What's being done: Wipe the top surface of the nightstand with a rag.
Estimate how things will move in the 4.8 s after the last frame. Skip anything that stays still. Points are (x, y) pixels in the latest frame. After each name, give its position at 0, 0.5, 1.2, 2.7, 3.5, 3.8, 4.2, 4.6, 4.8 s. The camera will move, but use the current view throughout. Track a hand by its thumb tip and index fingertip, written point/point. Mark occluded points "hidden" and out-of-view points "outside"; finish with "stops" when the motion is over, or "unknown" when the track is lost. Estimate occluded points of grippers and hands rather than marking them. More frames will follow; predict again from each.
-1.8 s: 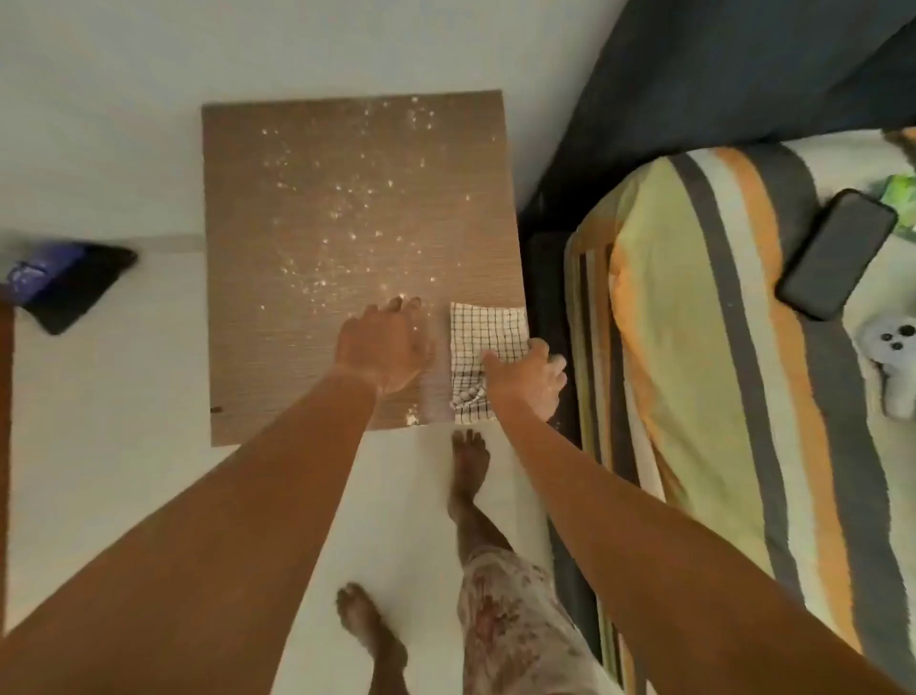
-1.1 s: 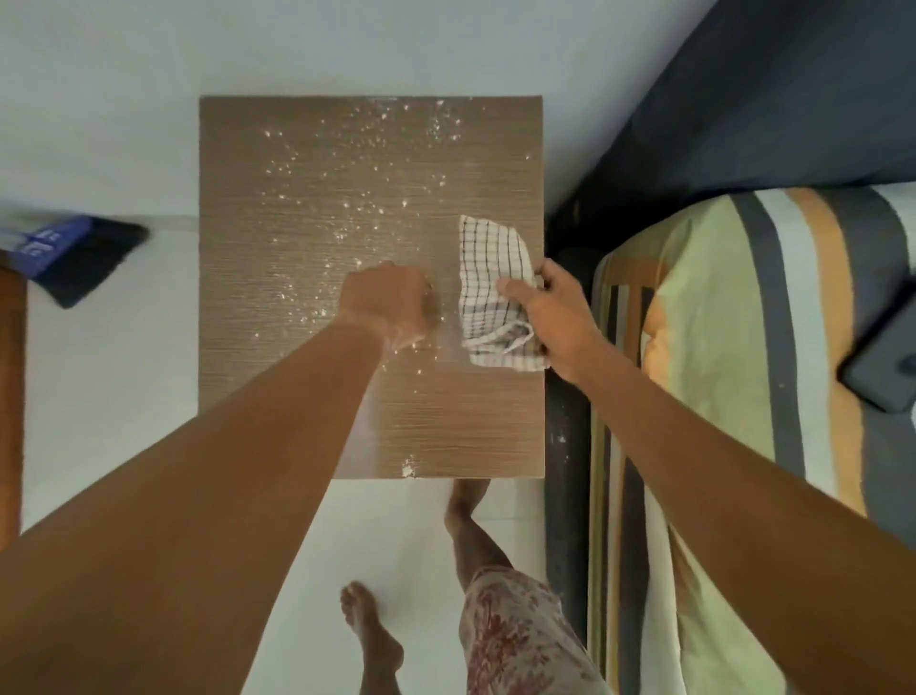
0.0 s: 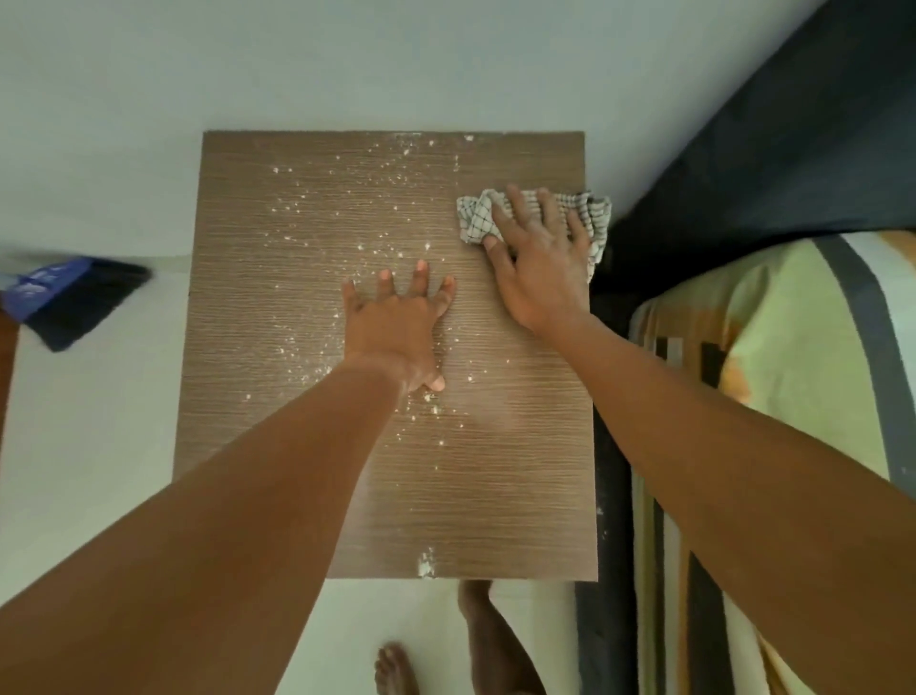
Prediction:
white checkered rag: (530, 219) (508, 552) (515, 644) (426, 148) (421, 508) (416, 587) (421, 623) (480, 376) (498, 234)
left hand: (438, 381)/(449, 268) (404, 559)/(407, 487) (402, 571)/(398, 498) (367, 368)/(370, 264) (342, 559)/(347, 482) (345, 558)/(347, 482) (339, 560)/(343, 489) (342, 416)/(343, 354) (328, 349)/(325, 268)
right hand: (492, 239)/(496, 206) (470, 573)/(472, 521) (550, 615)/(529, 632) (405, 164)/(418, 155) (390, 539)/(398, 494) (408, 615)/(414, 574) (454, 608)/(431, 648) (516, 348)/(484, 368) (544, 198)/(512, 232)

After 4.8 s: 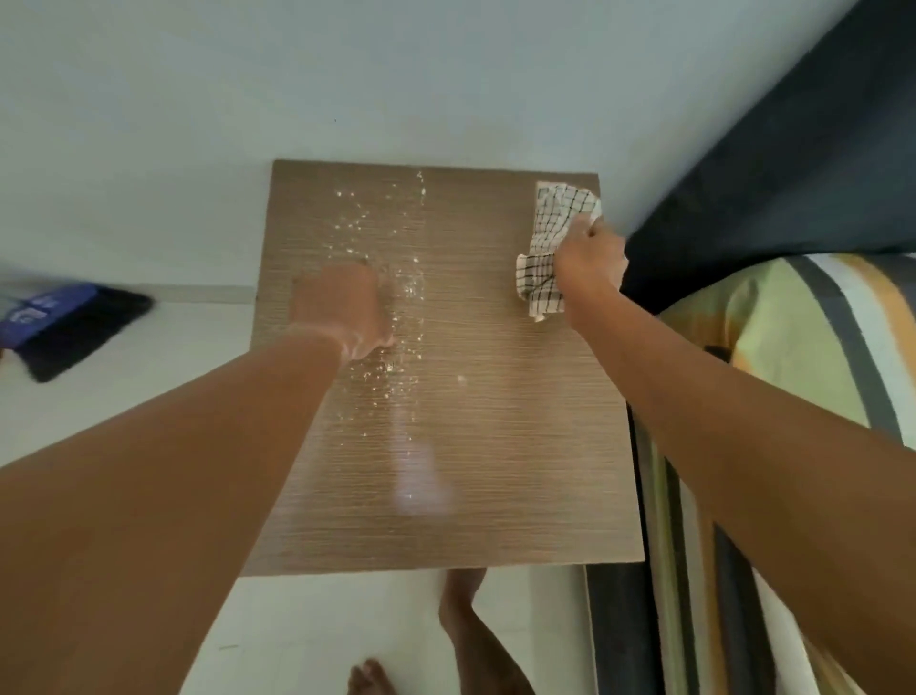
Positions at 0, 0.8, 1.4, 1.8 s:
white checkered rag: (551, 244) (404, 175) (405, 417) (395, 542)
left hand: (399, 342)/(395, 273) (368, 341)/(359, 269) (331, 473)/(331, 391) (325, 547)/(332, 456)
right hand: (591, 214)/(564, 241) (381, 182)/(388, 160) (376, 444)/(379, 408) (374, 568)/(380, 525)

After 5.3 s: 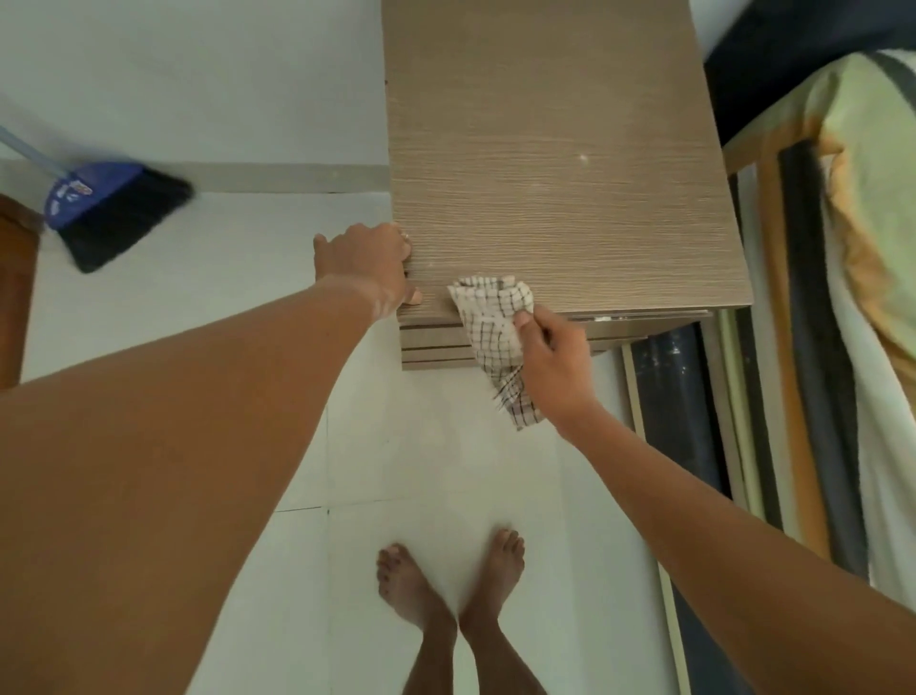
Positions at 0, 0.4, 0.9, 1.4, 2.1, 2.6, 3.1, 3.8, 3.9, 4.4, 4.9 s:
white checkered rag: (498, 341) (514, 165) outside (409, 1) (463, 298) (702, 216) (543, 160) (730, 271) (694, 281) (434, 264) (506, 305)
left hand: (421, 294)/(399, 254) (430, 203)/(397, 178) (425, 159)/(398, 122) (423, 156)/(391, 111) (411, 323)/(401, 304) (543, 301)/(517, 236) (547, 301)/(512, 242) (543, 305)/(494, 287) (506, 318)/(463, 298) (409, 321)/(389, 304) (475, 338)/(444, 315)
right hand: (522, 317)/(510, 346) (543, 127)/(513, 148) outside (395, 27)/(376, 2) (470, 335)/(444, 326) (725, 224)/(711, 200) (531, 187)/(508, 160) (711, 292)/(708, 267) (666, 293)/(667, 265) (410, 288)/(385, 257) (503, 323)/(482, 315)

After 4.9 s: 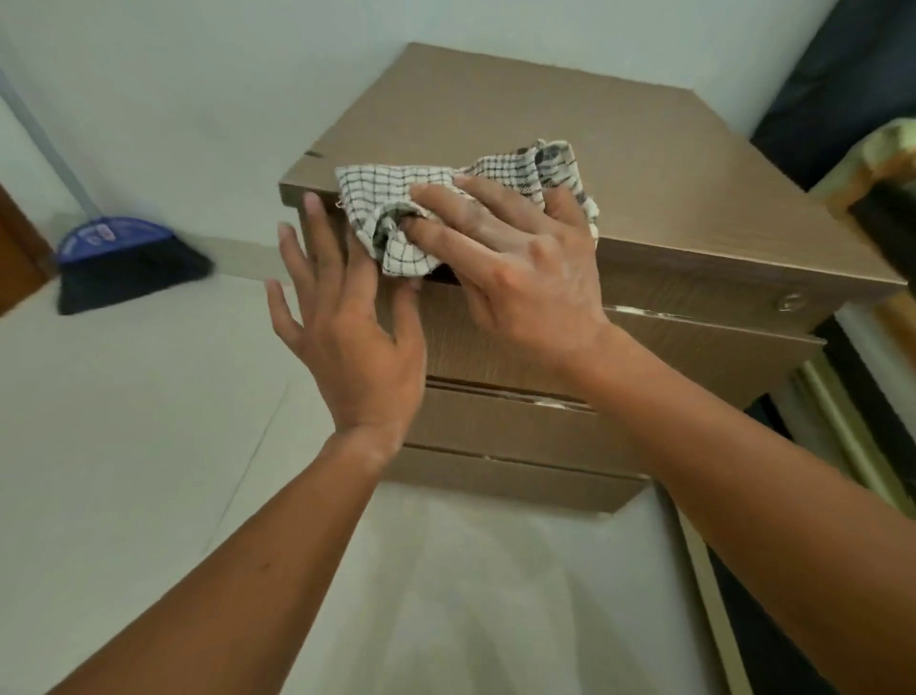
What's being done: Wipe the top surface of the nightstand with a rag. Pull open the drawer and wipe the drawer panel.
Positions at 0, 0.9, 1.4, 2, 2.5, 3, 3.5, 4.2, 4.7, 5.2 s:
white checkered rag: (455, 198) outside (706, 323) (710, 357) (851, 359) (741, 430) (779, 372) (798, 411) (596, 407) (779, 393)
top wooden drawer: (587, 355) (560, 373) (543, 397) (539, 397) (542, 393) (536, 386) (536, 386) (534, 378) stops
left hand: (406, 274)/(359, 214) (580, 347)/(576, 303) (537, 318)/(541, 295) (536, 330)/(529, 357) (588, 361)/(592, 327) (576, 358)/(583, 321) (585, 339)/(582, 321) stops
right hand: (451, 238)/(417, 219) outside (748, 316)/(705, 319) (618, 343)/(607, 346) (853, 407)/(850, 368) (690, 433)/(681, 407) (730, 377)/(739, 329) (748, 420)/(741, 390) (564, 455)/(565, 422) (742, 385)/(843, 370)

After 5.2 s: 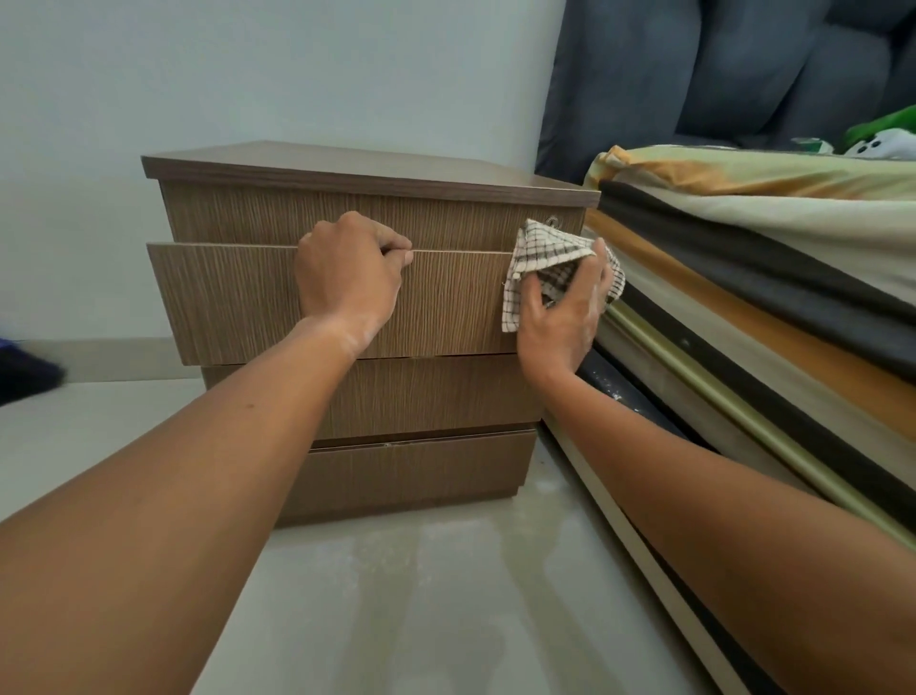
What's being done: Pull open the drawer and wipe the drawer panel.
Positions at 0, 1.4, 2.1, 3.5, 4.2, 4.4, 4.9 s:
white checkered rag: (555, 269) (346, 258) (370, 331) (522, 326) (479, 366) (555, 364) (525, 417)
top wooden drawer: (389, 302) (383, 301) (369, 295) (381, 294) stops
left hand: (408, 234)/(405, 233) (152, 239)/(169, 247) (176, 229)/(178, 232) (354, 363)/(359, 358) (342, 358)/(348, 356) (345, 357)/(346, 356) (358, 355)/(359, 353)
right hand: (531, 269)/(581, 241) (253, 263)/(271, 244) (317, 341)/(334, 295) (537, 324)/(537, 314) (444, 365)/(453, 368) (533, 356)/(535, 366) (508, 406)/(510, 403)

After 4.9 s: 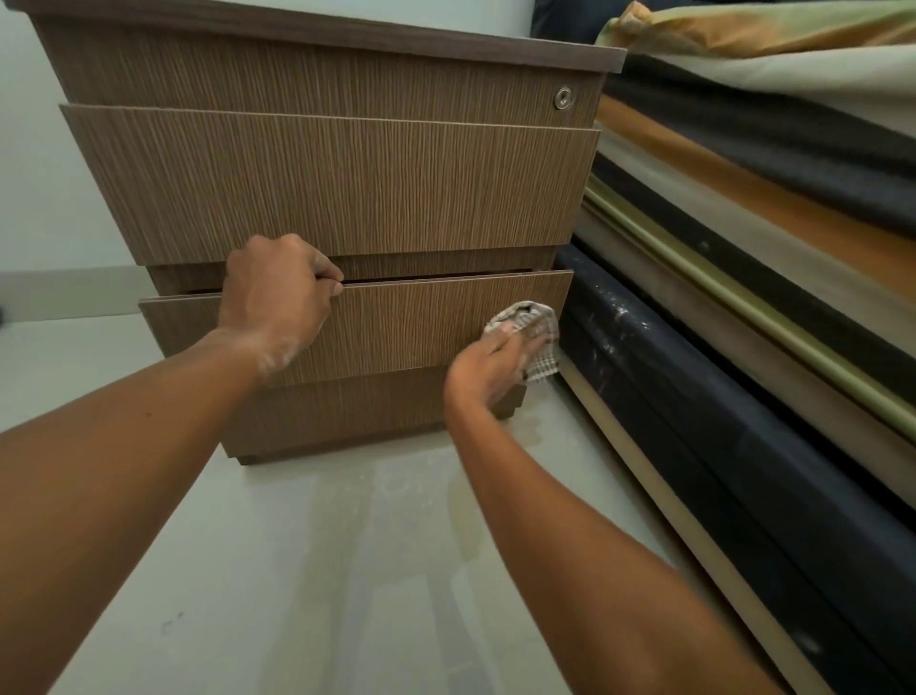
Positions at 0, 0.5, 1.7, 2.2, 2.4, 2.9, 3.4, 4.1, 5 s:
white checkered rag: (527, 337) (511, 293) (356, 371) (396, 266) (293, 275) (253, 316) (301, 362) (408, 378) (503, 367)
bottom wooden drawer: (365, 410) (365, 410) (365, 410) (365, 410) (365, 410) (365, 410) (365, 410) (365, 410) (386, 401)
left hand: (336, 268)/(337, 267) (341, 270)/(337, 269) (318, 275)/(325, 273) (196, 282)/(179, 283) (186, 288)/(170, 286) (156, 304)/(156, 303) (166, 278)/(160, 279) (323, 336)/(319, 321) (363, 376)/(362, 383)
right hand: (509, 325)/(510, 323) (500, 291)/(529, 269) (380, 344)/(386, 351) (362, 274)/(375, 274) (257, 276)/(272, 288) (238, 355)/(211, 302) (312, 412)/(262, 372) (406, 370)/(427, 342) (487, 382)/(501, 348)

